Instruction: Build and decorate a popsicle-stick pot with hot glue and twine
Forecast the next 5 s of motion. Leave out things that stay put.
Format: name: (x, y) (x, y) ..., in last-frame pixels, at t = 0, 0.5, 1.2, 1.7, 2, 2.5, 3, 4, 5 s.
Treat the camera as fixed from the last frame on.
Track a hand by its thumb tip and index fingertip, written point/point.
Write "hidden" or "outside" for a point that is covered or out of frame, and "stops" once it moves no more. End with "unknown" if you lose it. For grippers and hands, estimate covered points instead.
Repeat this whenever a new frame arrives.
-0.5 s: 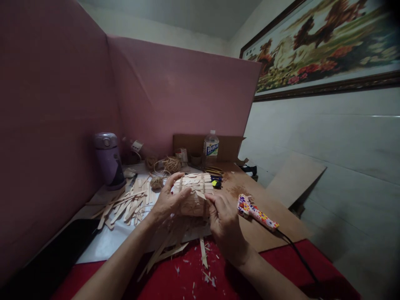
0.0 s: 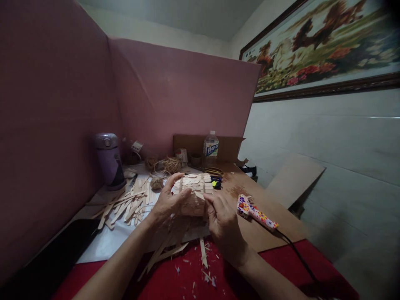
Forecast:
pointed wooden stick: (201, 196) (201, 196) (214, 187) (215, 174) (213, 179) (215, 178) (217, 177) (227, 223) (232, 226)
right hand: (209, 203)/(201, 197) (211, 203)/(202, 198) (220, 194)/(213, 188) (214, 178)/(213, 188) (213, 188)/(211, 198) (214, 187)/(213, 193) (213, 186)/(213, 196) (230, 221)/(230, 223) (161, 236)/(167, 245)

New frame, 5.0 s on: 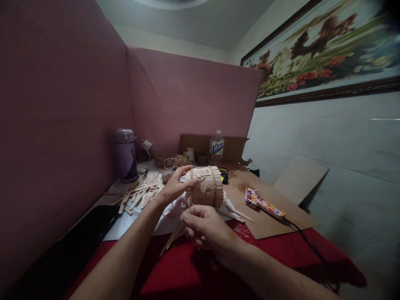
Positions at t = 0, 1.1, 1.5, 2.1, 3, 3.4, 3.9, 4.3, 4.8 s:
piece of twine: (189, 201) (209, 190) (206, 190) (204, 191) (200, 192) (202, 190) (204, 184) stops
right hand: (180, 214)/(185, 222) (236, 194)/(236, 209) (221, 206)/(215, 201) (205, 197)/(204, 201) (199, 197)/(200, 201) (193, 196)/(195, 205) (212, 187)/(209, 192) (210, 183)/(208, 187) (211, 181)/(209, 185)

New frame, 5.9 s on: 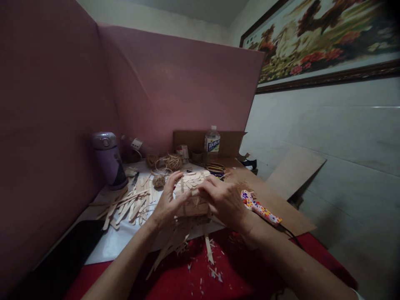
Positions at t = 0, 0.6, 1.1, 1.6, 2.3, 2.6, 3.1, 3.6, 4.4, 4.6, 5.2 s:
right hand: (202, 192)/(202, 194) (206, 194)/(204, 195) (206, 194)/(204, 194) (208, 194)/(206, 195) (209, 195)/(206, 195) (211, 195)/(209, 195) (210, 198)/(205, 198) (209, 201)/(203, 202) (204, 209)/(198, 203) (205, 211)/(198, 202) (205, 213)/(197, 203)

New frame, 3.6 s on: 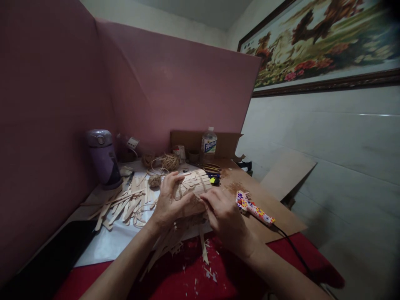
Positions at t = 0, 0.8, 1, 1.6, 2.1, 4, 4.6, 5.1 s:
left hand: (191, 192)/(185, 178) (191, 193)/(185, 178) (188, 190)/(186, 179) (190, 193)/(185, 178) (191, 193)/(186, 178) (188, 182)/(180, 172) unknown
right hand: (205, 200)/(199, 202) (200, 209)/(194, 203) (201, 211)/(194, 202) (201, 212)/(193, 203) (200, 213)/(193, 203) (188, 177)/(189, 175) (236, 167)/(233, 170) (213, 174)/(210, 174)

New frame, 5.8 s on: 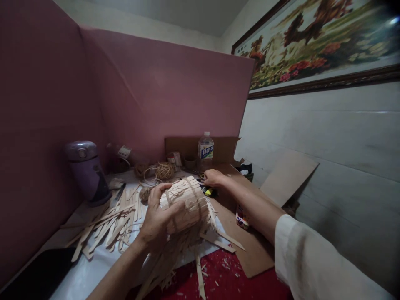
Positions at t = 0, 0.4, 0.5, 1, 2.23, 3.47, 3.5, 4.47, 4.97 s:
blue-handled cutters: (203, 182) (228, 196) (235, 222) (204, 232) (188, 224) (208, 218) (206, 218) (216, 236) hidden
right hand: (203, 181)/(204, 177) (226, 188)/(225, 192) (227, 198)/(226, 205) (204, 219)/(200, 216) (191, 217)/(192, 214) (212, 211)/(210, 207) (210, 209)/(207, 204) (196, 201)/(197, 204) (190, 210)/(184, 209)

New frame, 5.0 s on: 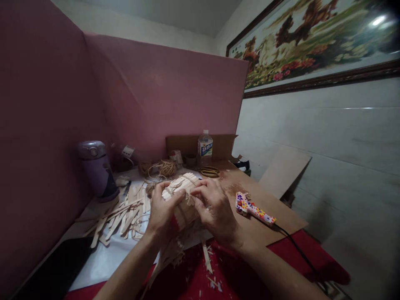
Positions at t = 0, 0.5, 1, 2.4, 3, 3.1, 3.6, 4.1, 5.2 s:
popsicle-stick pot: (184, 198) (186, 199) (188, 200) (188, 200) (189, 202) (189, 202) (190, 205) (190, 204) (194, 203)
right hand: (195, 198)/(190, 197) (192, 197)/(192, 198) (196, 197)/(193, 199) (194, 197)/(191, 200) (189, 195)/(191, 199) (190, 194)/(191, 199) (198, 199)/(192, 201) (190, 197)/(191, 200) (235, 185)/(237, 195)

